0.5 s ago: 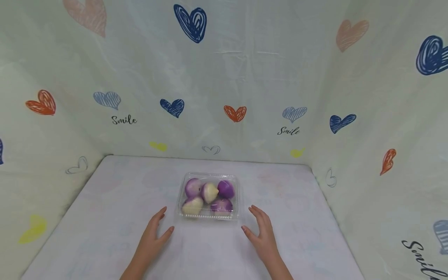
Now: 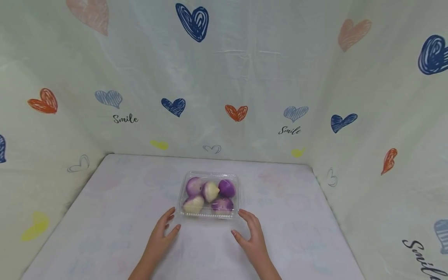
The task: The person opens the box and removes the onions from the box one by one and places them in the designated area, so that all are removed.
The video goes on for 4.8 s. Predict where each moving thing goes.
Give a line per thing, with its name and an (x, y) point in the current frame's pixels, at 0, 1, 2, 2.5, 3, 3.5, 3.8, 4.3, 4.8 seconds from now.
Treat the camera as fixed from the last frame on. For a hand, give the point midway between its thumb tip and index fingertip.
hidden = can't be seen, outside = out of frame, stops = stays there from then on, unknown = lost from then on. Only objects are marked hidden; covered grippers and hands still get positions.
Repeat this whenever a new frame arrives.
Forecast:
clear plastic clamshell box: (210, 196) (218, 197) (224, 197) stops
purple and white onion: (223, 205) (233, 203) (239, 199) stops
left hand: (173, 219) (187, 225) (204, 231) (198, 225) (201, 224) (201, 226) (202, 226) (203, 224) (204, 223)
right hand: (232, 223) (213, 234) (210, 237) (209, 235) (207, 236) (207, 235) (208, 234) (209, 232) (209, 230)

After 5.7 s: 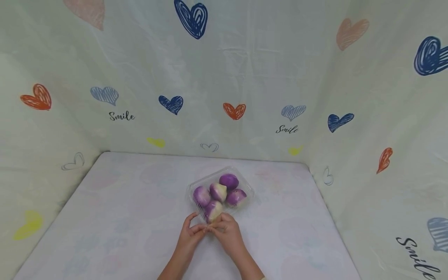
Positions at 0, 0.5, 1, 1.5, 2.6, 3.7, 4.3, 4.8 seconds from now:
clear plastic clamshell box: (221, 194) (215, 200) (210, 202) (202, 203) (199, 195) stops
dark purple onion: (229, 181) (227, 186) (225, 189) (220, 193) (218, 193) (218, 197) stops
purple and white onion: (237, 198) (232, 204) (227, 208) (218, 212) (207, 209) (205, 212) stops
left hand: (199, 224) (190, 227) (180, 226) (167, 223) (159, 207) (190, 230) (206, 231) (209, 232)
right hand: (204, 231) (207, 232) (220, 229) (227, 228) (220, 230) (215, 229) (213, 230) (212, 231)

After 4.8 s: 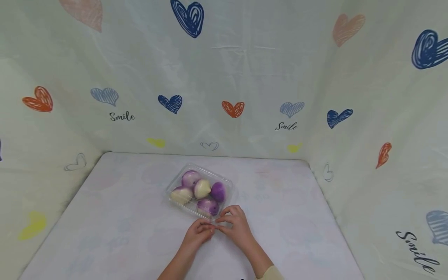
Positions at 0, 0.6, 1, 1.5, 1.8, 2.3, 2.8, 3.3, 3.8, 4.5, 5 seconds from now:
clear plastic clamshell box: (200, 193) (197, 195) (197, 194) (198, 194) (199, 193) (199, 193) (198, 194) (197, 198) (196, 202) (192, 206) (192, 207)
dark purple onion: (218, 191) (218, 191) (218, 191) (218, 191) (218, 191) (218, 191) (218, 191) (216, 200) (215, 200) (212, 202) (211, 203)
purple and white onion: (208, 207) (208, 207) (208, 207) (208, 207) (208, 207) (208, 207) (208, 207) (204, 216) (205, 218) (204, 223) (206, 223)
left hand: (210, 230) (205, 233) (204, 232) (205, 227) (205, 228) (205, 228) (205, 231) (196, 233) (166, 226) (157, 223) (160, 223)
right hand: (213, 228) (207, 232) (206, 232) (208, 228) (208, 227) (208, 229) (209, 230) (211, 232) (216, 231) (220, 223) (225, 205)

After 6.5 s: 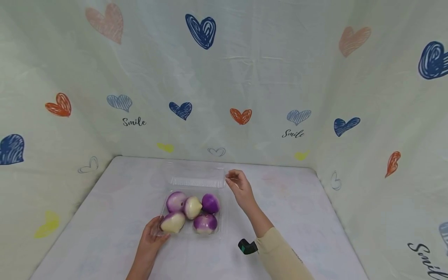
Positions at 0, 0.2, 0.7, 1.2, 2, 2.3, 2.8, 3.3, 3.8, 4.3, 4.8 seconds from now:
right hand: (226, 177) (226, 175) (223, 171) (221, 169) (217, 173) (216, 176) (211, 187) (206, 199) (205, 206) stops

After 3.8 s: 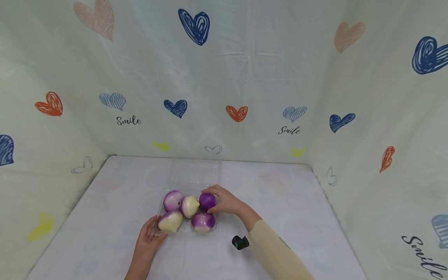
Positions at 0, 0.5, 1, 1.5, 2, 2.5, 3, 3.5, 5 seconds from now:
dark purple onion: (207, 201) (207, 201) (207, 201) (210, 195) (222, 189) (234, 191) (237, 195) stops
right hand: (202, 204) (203, 206) (203, 204) (207, 195) (222, 191) (234, 192) (236, 196) stops

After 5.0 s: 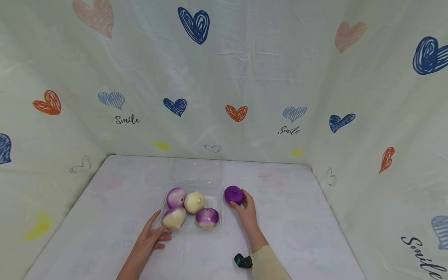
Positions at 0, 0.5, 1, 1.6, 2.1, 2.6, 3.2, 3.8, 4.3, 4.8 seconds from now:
purple and white onion: (207, 218) (207, 218) (207, 218) (207, 218) (207, 218) (205, 218) (205, 218) (205, 217) (213, 209) (221, 204)
right hand: (235, 198) (236, 197) (236, 193) (214, 202) (203, 218) (202, 223) (201, 223) (202, 219) (208, 211) (218, 204)

